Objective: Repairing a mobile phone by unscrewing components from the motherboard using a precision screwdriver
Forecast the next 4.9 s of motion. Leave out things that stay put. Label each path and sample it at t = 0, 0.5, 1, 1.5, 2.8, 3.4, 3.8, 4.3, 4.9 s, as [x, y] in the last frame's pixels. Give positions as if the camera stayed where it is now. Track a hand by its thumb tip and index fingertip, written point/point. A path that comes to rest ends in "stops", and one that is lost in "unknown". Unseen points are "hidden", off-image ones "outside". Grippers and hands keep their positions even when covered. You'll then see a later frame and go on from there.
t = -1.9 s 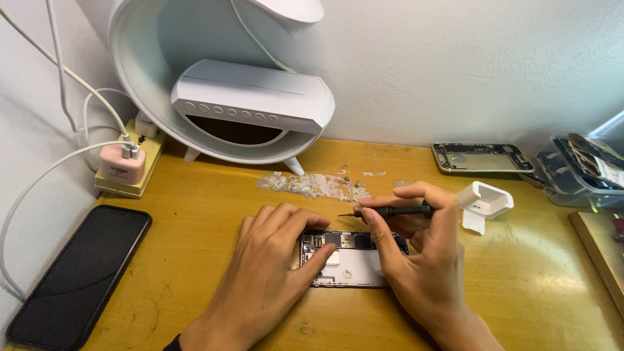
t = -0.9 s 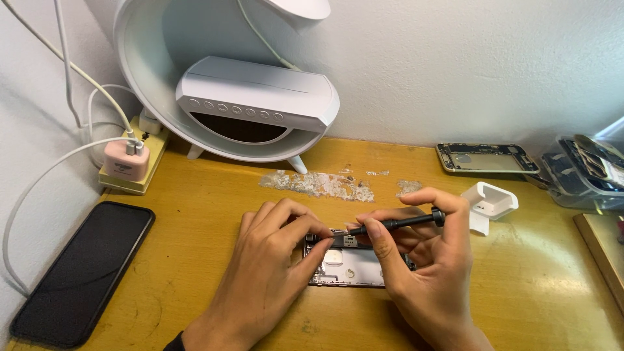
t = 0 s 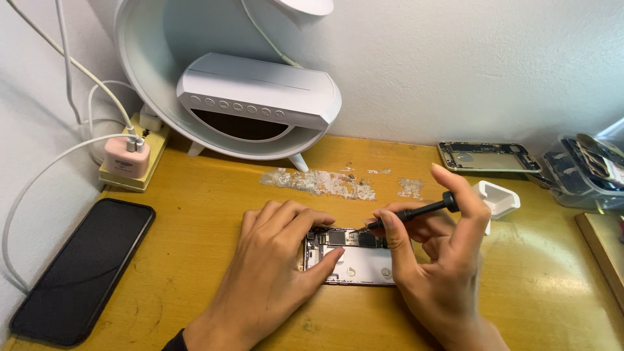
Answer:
black precision screwdriver: [411, 213] [406, 215] [388, 207] [385, 206] [380, 205] [463, 219] [462, 230] [458, 233] [447, 236]
left hand: [340, 254]/[332, 228] [340, 252]/[333, 231] [338, 251]/[331, 232] [340, 249]/[331, 234] [339, 247]/[328, 234] [334, 242]/[332, 212] [403, 279]/[390, 230] [406, 282]/[387, 223] [404, 281]/[387, 218]
right hand: [386, 222]/[438, 173] [385, 220]/[420, 180] [370, 219]/[382, 173] [364, 217]/[376, 170] [362, 225]/[370, 174] [432, 223]/[488, 177] [431, 233]/[487, 191] [425, 234]/[481, 196] [412, 238]/[463, 206]

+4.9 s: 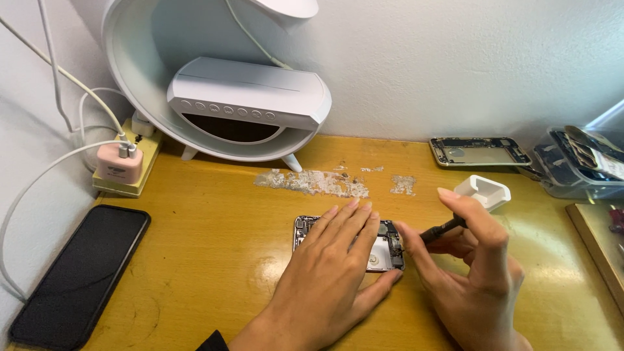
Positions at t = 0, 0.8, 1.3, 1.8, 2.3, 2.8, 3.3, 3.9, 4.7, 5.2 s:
left hand: [398, 276]/[379, 214] [375, 264]/[365, 204] [374, 263]/[339, 198] [374, 263]/[339, 198] [375, 262]/[339, 197] [372, 262]/[339, 197] [372, 263]/[338, 198] [372, 263]/[339, 198] [376, 274]/[352, 208] [376, 275]/[352, 208]
right hand: [404, 233]/[453, 200] [411, 233]/[451, 190] [419, 238]/[452, 184] [411, 236]/[452, 181] [424, 241]/[452, 182] [410, 237]/[451, 186] [417, 235]/[449, 181] [407, 239]/[449, 186] [412, 231]/[457, 184] [413, 233]/[458, 184]

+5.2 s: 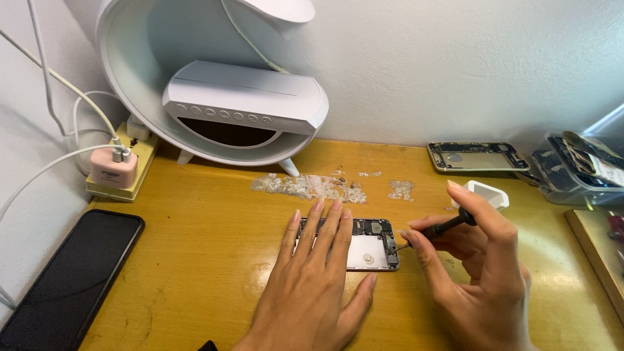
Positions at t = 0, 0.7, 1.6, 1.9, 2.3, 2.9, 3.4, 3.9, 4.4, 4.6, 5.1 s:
black precision screwdriver: [440, 228] [439, 228] [433, 231] [431, 230] [441, 230] [439, 229] [435, 228] [441, 231] [431, 236] [433, 234] [453, 224]
left hand: [374, 280]/[350, 212] [375, 279]/[350, 213] [373, 280]/[349, 213] [374, 280]/[350, 213] [372, 279]/[350, 213] [373, 280]/[351, 215] [373, 280]/[352, 215] [374, 280]/[354, 217] [369, 270]/[369, 260] [368, 268]/[358, 271] [381, 307]/[366, 285]
right hand: [411, 238]/[457, 189] [412, 236]/[457, 188] [417, 246]/[447, 190] [420, 247]/[446, 188] [410, 241]/[460, 190] [413, 238]/[455, 187] [411, 240]/[447, 190] [422, 243]/[460, 194] [413, 248]/[456, 188] [418, 243]/[461, 186] [435, 228]/[482, 178]

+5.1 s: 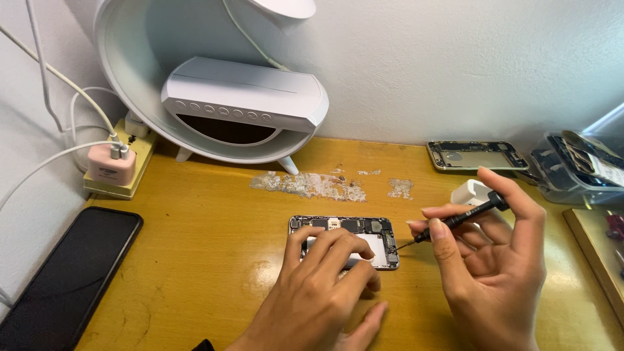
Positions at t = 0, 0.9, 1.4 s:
right hand: [434, 227]/[482, 177] [427, 228]/[476, 181] [420, 232]/[462, 186]

